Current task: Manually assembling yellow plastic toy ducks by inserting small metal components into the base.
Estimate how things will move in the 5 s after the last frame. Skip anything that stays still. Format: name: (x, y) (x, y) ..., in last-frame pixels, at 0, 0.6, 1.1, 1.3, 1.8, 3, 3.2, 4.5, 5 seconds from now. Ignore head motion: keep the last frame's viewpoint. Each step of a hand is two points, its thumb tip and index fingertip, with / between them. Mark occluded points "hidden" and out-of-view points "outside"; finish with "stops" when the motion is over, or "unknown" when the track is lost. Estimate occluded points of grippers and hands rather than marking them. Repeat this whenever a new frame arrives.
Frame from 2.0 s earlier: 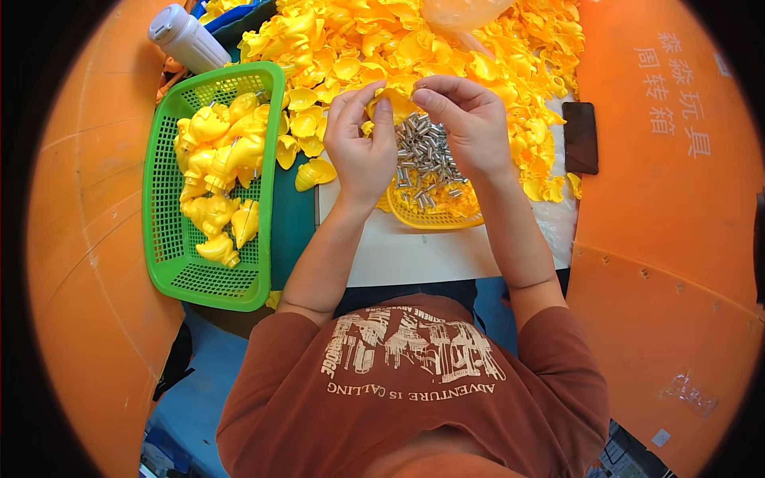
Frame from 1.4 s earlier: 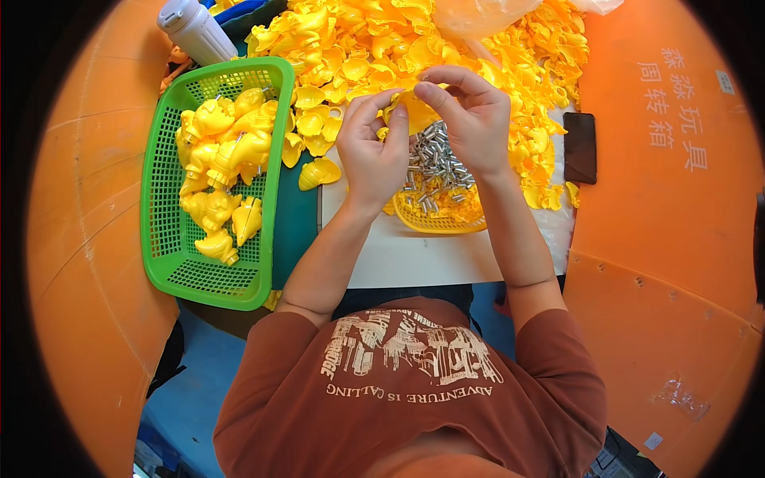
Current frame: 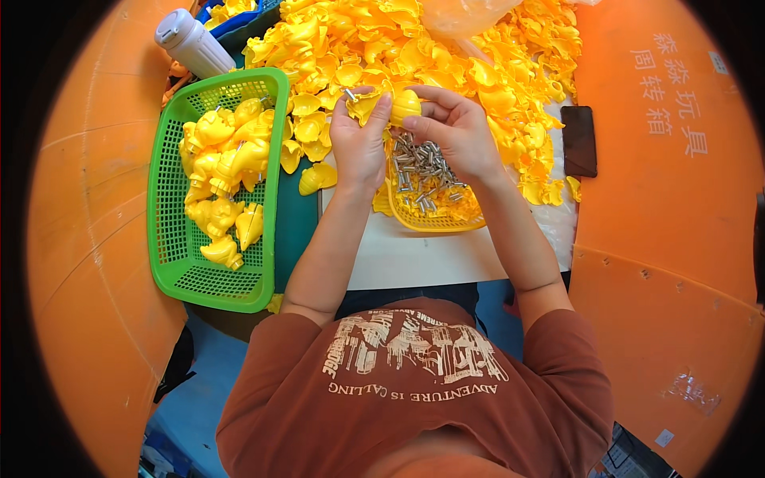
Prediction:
yellow plastic duck half shell: (385, 108) (377, 109) (371, 115) (374, 118) (354, 103) (339, 103) (349, 101) (368, 106) (371, 105)
small metal pin: (350, 94) (363, 90) (361, 96) (365, 98) (338, 91) (316, 85) (329, 84) (349, 87) (352, 86)
bunch of small yellow plastic pieces: hidden hidden hidden hidden hidden hidden (438, 196) (447, 152) (447, 152)
left hand: (384, 97)/(367, 91) (340, 95)/(383, 81) (347, 99)/(383, 85) (354, 101)/(386, 87) (329, 98)/(355, 81) (303, 96)/(329, 84) (314, 92)/(338, 83) (337, 92)/(361, 86) (338, 90)/(364, 85)
right hand: (409, 117)/(404, 97) (391, 119)/(388, 101) (386, 129)/(380, 110) (385, 134)/(379, 115) (362, 110)/(361, 92) (444, 130)/(449, 128) (445, 198)/(450, 194) (462, 207)/(472, 189) (473, 168)/(468, 161)

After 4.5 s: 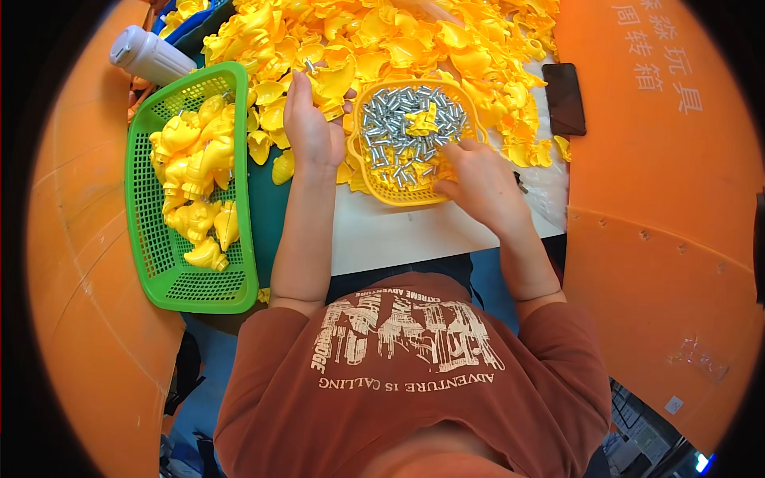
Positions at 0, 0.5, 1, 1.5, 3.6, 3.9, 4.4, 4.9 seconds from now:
yellow plastic duck half shell: (332, 82) (335, 81) (379, 98) (370, 103) (312, 89) (316, 89) (335, 88) (358, 101)
small metal pin: (310, 66) (312, 65) (359, 73) (344, 82) (288, 80) (291, 78) (312, 72) (342, 79)
yellow plastic duck half shell: hidden hidden hidden hidden hidden hidden (379, 66) (375, 91)
left hand: (297, 74)/(323, 63) (298, 71)/(325, 62) (341, 78)/(370, 73) (328, 92)/(363, 80) (274, 90)/(297, 78) (279, 88)/(303, 75) (298, 84)/(325, 68) (324, 88)/(353, 73)
right hand: (445, 176)/(453, 156) (452, 134)/(446, 127) (442, 102)/(437, 93) (404, 114)/(400, 105) outside outside (403, 75)/(386, 53) (385, 110)/(393, 57)

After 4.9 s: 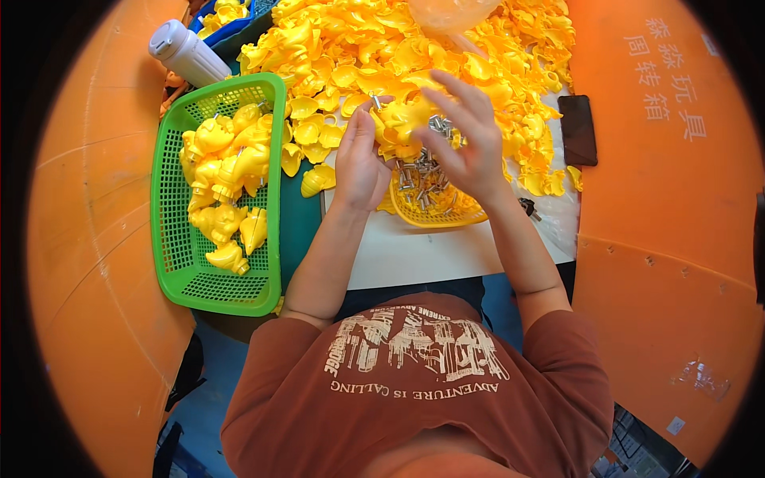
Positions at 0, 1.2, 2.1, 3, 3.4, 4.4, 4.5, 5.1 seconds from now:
yellow plastic duck half shell: (390, 125) (388, 130) (399, 125) (404, 130) (408, 122) (394, 121) (400, 119) (401, 123)
yellow plastic duck half shell: (408, 117) (395, 127) (404, 122) (409, 128) (414, 120) (399, 118) (405, 115) (407, 120)
left hand: (360, 110)/(386, 98) (361, 113)/(389, 96) (396, 131)/(392, 96) (400, 136)/(387, 100) (386, 120)/(392, 100) (371, 115)/(378, 103) (381, 117)/(382, 103) (401, 131)/(384, 107)
right hand: (416, 136)/(426, 87) (396, 168)/(398, 106) (417, 136)/(423, 92) (433, 110)/(425, 99) (428, 106)/(422, 88) (407, 125)/(414, 84) (420, 117)/(420, 82) (421, 133)/(413, 100)

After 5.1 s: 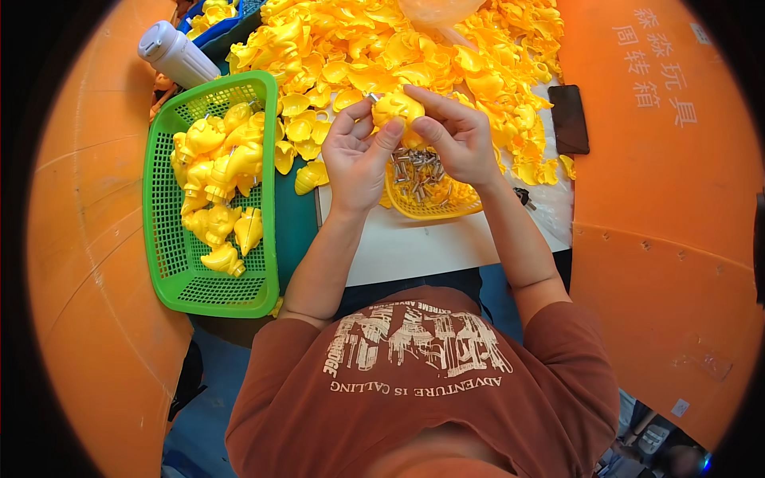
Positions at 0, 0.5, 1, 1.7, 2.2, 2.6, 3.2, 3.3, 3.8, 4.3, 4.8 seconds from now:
yellow plastic duck half shell: (394, 116) (383, 116) (385, 106) (220, 126) hidden hidden hidden hidden hidden hidden hidden
small metal pin: (373, 98) (356, 103) (356, 100) hidden hidden hidden hidden hidden hidden hidden hidden
yellow plastic duck half shell: (400, 112) (390, 113) (391, 102) (223, 123) hidden hidden hidden hidden hidden hidden hidden
yellow plastic duck half shell: hidden hidden hidden hidden hidden (383, 92) (381, 102) (382, 103) (391, 102) (390, 105) (413, 115)
left hand: (396, 123)/(377, 101) (372, 117)/(364, 103) (359, 108)/(370, 90) (209, 149)/(225, 115) (370, 79)/(355, 64) (397, 96)/(384, 68) (367, 89)/(368, 86) (368, 91)/(367, 86) (394, 101)/(392, 88) (390, 104)/(388, 90) (402, 105)/(401, 94)
right hand: (415, 125)/(406, 92) (394, 137)/(395, 85) (399, 124)/(393, 85) (486, 72)/(481, 60) (417, 86)/(420, 79) (412, 85)/(402, 89) (402, 119)/(411, 115) (402, 121)/(410, 121) (414, 91)/(408, 79) (406, 96)/(404, 89) (416, 81)/(413, 70)

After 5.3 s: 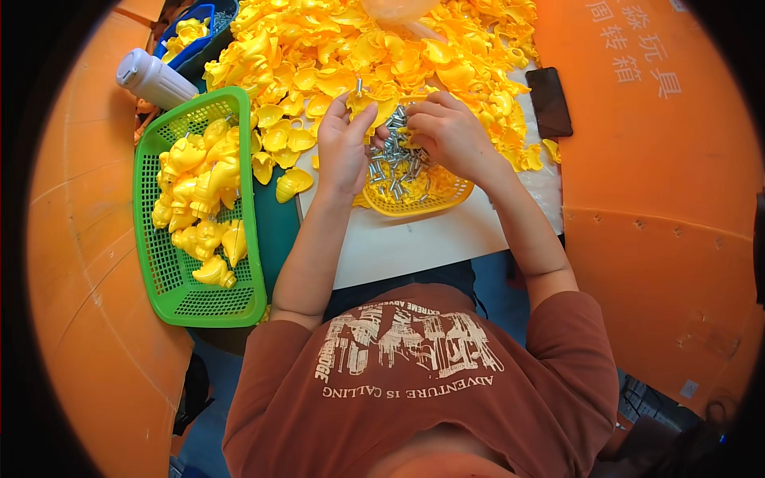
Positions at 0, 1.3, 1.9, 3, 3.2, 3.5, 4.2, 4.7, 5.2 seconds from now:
yellow plastic duck half shell: (375, 106) (372, 109) (372, 109) (295, 98) (302, 97) (320, 99) (334, 104) (329, 103) (267, 105)
small metal pin: (360, 87) (367, 90) (370, 90) (273, 88) (277, 89) (298, 87) (313, 86) (306, 86) (242, 103)
left hand: (374, 104)/(367, 93) (380, 108)/(371, 92) (384, 109)/(377, 93) (252, 105)/(280, 85) (263, 101)/(295, 80) (281, 97)/(312, 79) (297, 96)/(332, 83) (288, 97)/(323, 83) (232, 114)/(255, 89)
right hand: (417, 138)/(413, 128) (390, 104)/(390, 83) (394, 103)/(392, 93) (361, 79)/(364, 69) (389, 103)/(392, 94) (428, 150)/(431, 142) (384, 159)/(386, 151) (389, 129)/(393, 114) (327, 121)/(328, 115)

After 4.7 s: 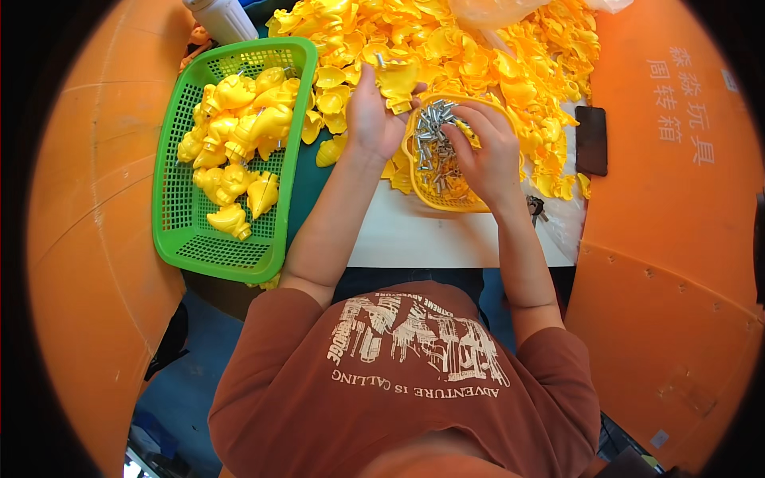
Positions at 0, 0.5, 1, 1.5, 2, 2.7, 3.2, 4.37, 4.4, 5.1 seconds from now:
yellow plastic duck half shell: (398, 82) (337, 66) (361, 70) (355, 74) (396, 76) (418, 87) (416, 93) (397, 76) (396, 74) (434, 107)
small metal pin: (380, 60) (312, 56) (337, 55) (331, 59) (373, 60) (403, 63) (407, 67) (378, 60) (379, 59) (431, 77)
left hand: (359, 64)/(398, 62) (299, 64)/(329, 47) (318, 62)/(350, 48) (318, 67)/(344, 49) (356, 68)/(401, 61) (377, 67)/(418, 54) (380, 70)/(419, 58) (359, 67)/(390, 55) (360, 67)/(391, 55) (408, 80)/(437, 75)
right hand: (453, 124)/(460, 112) (388, 100)/(389, 94) (393, 103)/(399, 93) (420, 68)/(406, 56) (399, 135)/(395, 118) (430, 101)/(430, 83) (425, 106)/(425, 90) (420, 33)/(435, 26) (424, 31)/(439, 23) (451, 130)/(465, 83)

